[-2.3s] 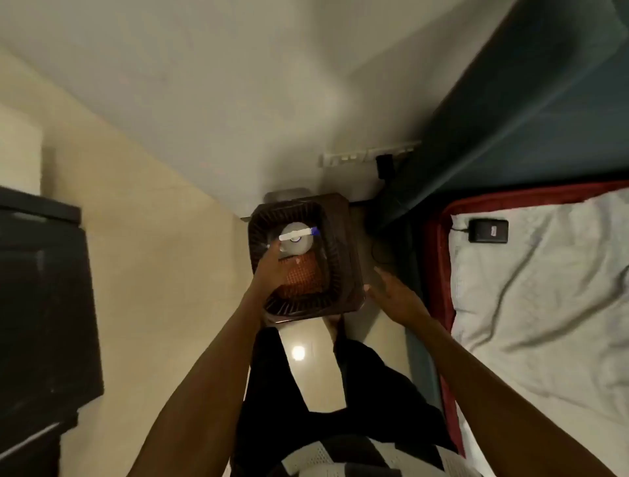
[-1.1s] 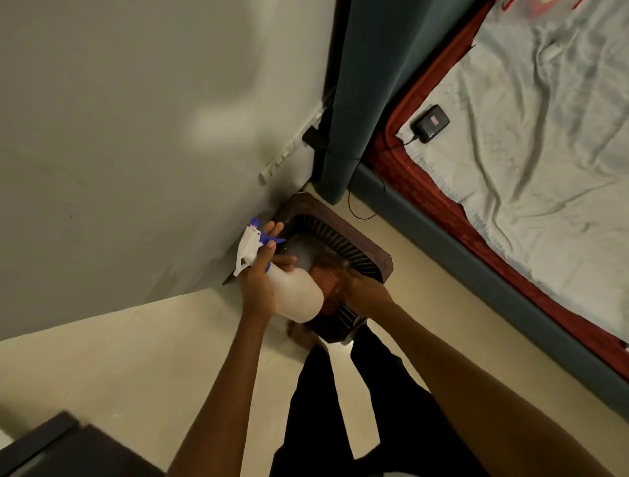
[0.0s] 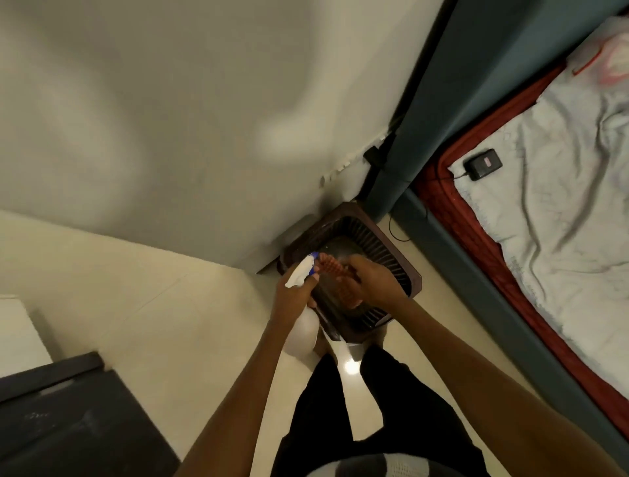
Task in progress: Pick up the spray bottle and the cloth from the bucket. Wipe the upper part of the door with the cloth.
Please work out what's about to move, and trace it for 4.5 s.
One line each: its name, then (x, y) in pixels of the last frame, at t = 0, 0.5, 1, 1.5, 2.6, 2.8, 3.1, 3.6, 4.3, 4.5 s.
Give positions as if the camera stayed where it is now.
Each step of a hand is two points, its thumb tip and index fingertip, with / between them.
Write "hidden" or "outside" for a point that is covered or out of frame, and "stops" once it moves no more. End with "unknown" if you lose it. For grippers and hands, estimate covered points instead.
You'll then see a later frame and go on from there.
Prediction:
white spray bottle with blue trigger: (302, 317) (250, 446) outside hidden hidden hidden hidden hidden hidden hidden
red checkered cloth: (340, 280) (284, 341) outside outside hidden hidden hidden hidden hidden hidden
left hand: (314, 275)/(306, 272) (241, 388)/(240, 382) outside unknown
right hand: (341, 276)/(339, 264) (258, 355)/(249, 353) outside unknown

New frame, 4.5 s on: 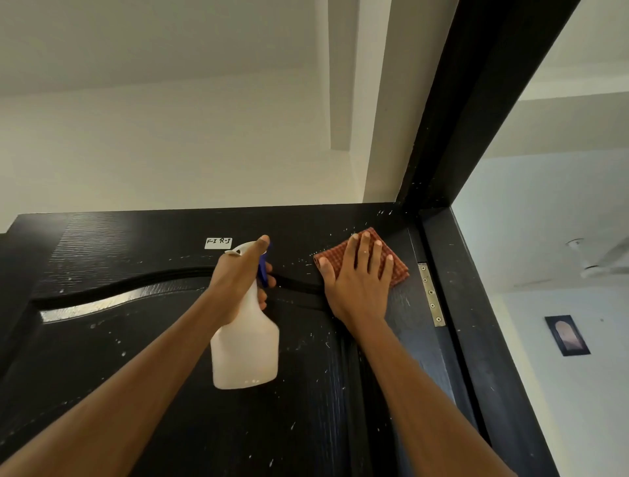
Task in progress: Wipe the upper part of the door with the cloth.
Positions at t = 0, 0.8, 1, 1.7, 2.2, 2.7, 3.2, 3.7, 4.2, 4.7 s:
white spray bottle with blue trigger: (246, 329) (239, 334) (245, 338) (249, 365) (157, 378) (110, 343) (59, 328) (11, 337) (25, 338) outside
red checkered cloth: (362, 261) (374, 224) (322, 257) (395, 303) (256, 258) (311, 247) (232, 257) (163, 241) (304, 236) (63, 268)
left hand: (270, 237)/(272, 270) (269, 238)/(275, 269) (272, 240)/(279, 270) (276, 260)/(283, 292) (199, 259)/(202, 278) (146, 234)/(156, 259) (82, 228)/(98, 263) (44, 232)/(67, 258) (53, 237)/(82, 263) outside
right hand: (326, 259)/(360, 235) (338, 218)/(367, 199) (298, 276)/(298, 237) (357, 291)/(392, 268) (221, 281)/(229, 244) (273, 244)/(309, 224) (192, 253)/(235, 231) (137, 247)/(158, 214) (272, 217)/(316, 216) (23, 291)/(43, 252)

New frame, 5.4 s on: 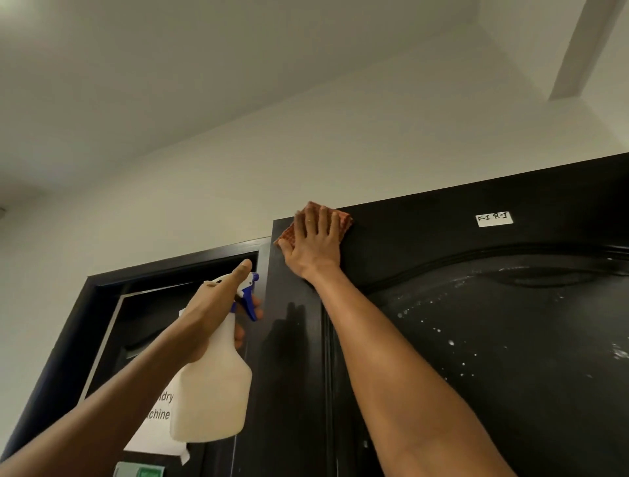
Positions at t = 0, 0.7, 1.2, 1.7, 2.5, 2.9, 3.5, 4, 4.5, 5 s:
white spray bottle with blue trigger: (213, 372) (234, 426) outside outside (287, 412) outside outside (377, 432) (350, 436) (362, 443)
red checkered cloth: (314, 228) (369, 256) (286, 312) (384, 294) (432, 309) (353, 400) (357, 325) (549, 280) (485, 285) outside
left hand: (247, 260)/(258, 295) (258, 299)/(270, 336) (221, 340)/(234, 372) (261, 338)/(274, 381) (297, 293)/(305, 323) (277, 359)/(288, 392) (307, 354)/(317, 395) (390, 291)/(397, 325) (367, 300)/(374, 336) (373, 304)/(389, 347)
right hand: (281, 238)/(303, 209) (340, 268)/(356, 230) (257, 340)/(257, 299) (365, 303)/(375, 262) (382, 323)/(403, 283) (324, 458)/(333, 391) (334, 349)/(333, 306) (523, 290)/(525, 256) (448, 296)/(456, 272) (605, 288)/outside

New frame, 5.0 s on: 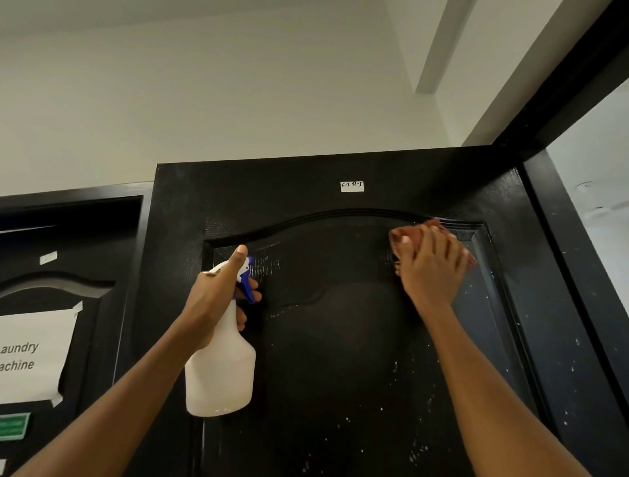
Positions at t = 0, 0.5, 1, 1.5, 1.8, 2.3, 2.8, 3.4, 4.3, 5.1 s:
white spray bottle with blue trigger: (221, 352) (220, 349) (292, 346) (339, 338) (378, 326) (438, 316) (470, 357) (483, 367) (492, 425) (417, 408)
red checkered cloth: (430, 249) (281, 253) (475, 251) (401, 235) (508, 249) (507, 213) (520, 267) (536, 295) (564, 376) (466, 275)
left hand: (240, 249)/(254, 283) (237, 243)/(239, 271) (310, 247)/(320, 280) (355, 242)/(363, 273) (393, 232)/(398, 266) (449, 228)/(451, 260) (470, 256)/(474, 286) (484, 266)/(482, 296) (474, 314)/(483, 348) (401, 298)/(405, 330)
right hand: (405, 243)/(424, 232) (262, 270)/(269, 237) (449, 246)/(468, 233) (389, 240)/(395, 221) (487, 251)/(499, 229) (486, 219)/(506, 196) (494, 263)/(512, 238) (510, 300)/(515, 269) (527, 377)/(538, 338) (448, 282)/(439, 248)

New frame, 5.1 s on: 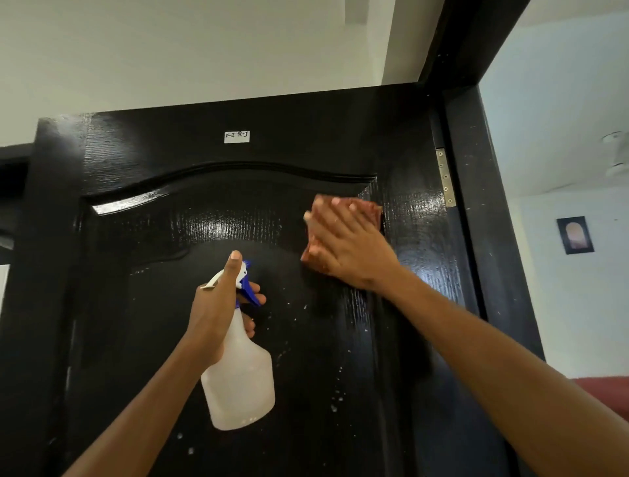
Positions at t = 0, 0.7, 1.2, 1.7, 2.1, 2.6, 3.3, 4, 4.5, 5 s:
white spray bottle with blue trigger: (237, 362) (224, 405) (211, 407) (158, 418) (125, 398) (86, 419) (24, 412) outside outside outside
red checkered cloth: (341, 232) (363, 278) (313, 384) (277, 304) (269, 262) (206, 412) (165, 350) (183, 234) (134, 352) (109, 345)
left hand: (234, 254)/(255, 288) (232, 293)/(252, 324) (224, 295)/(242, 326) (175, 300)/(198, 332) (153, 277)/(175, 315) (116, 300)/(141, 334) (51, 290)/(84, 321) outside/(25, 342) outside outside
right hand: (316, 239)/(317, 204) (330, 292)/(349, 248) (290, 404)/(277, 354) (245, 335)/(251, 287) (243, 285)/(244, 241) (190, 464)/(173, 413) (134, 387)/(135, 336) (135, 262)/(157, 222) (114, 389)/(108, 342) (67, 399)/(78, 347)

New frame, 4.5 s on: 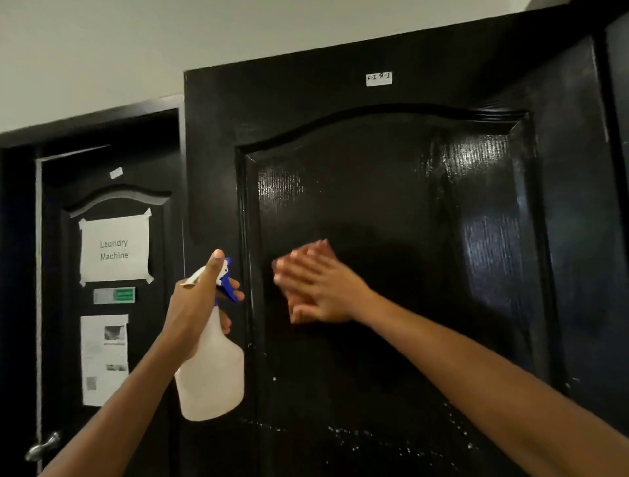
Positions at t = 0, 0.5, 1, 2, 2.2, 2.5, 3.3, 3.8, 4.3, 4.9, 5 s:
white spray bottle with blue trigger: (210, 355) (203, 358) (198, 372) (192, 347) (187, 323) (185, 330) (163, 348) (149, 389) (127, 438) (137, 447) (130, 437)
red checkered cloth: (307, 278) (284, 274) (280, 277) (294, 231) (275, 192) (269, 264) (263, 227) (258, 228) (214, 370) (236, 241) (235, 202)
left hand: (220, 257)/(237, 284) (205, 269)/(222, 296) (209, 280)/(224, 308) (198, 264)/(215, 286) (192, 241)/(208, 261) (188, 247)/(206, 268) (170, 256)/(186, 288) (171, 291)/(184, 320) (142, 331)/(161, 358) (158, 327)/(175, 356) (151, 317)/(170, 347)
right hand: (298, 306)/(284, 271) (263, 313)/(260, 275) (264, 299)/(259, 268) (269, 245)/(275, 212) (251, 201)/(260, 171) (249, 287)/(250, 252) (242, 235)/(246, 208) (233, 239)/(237, 214) (203, 415)/(190, 379) (214, 253)/(211, 220) (211, 216)/(214, 185)

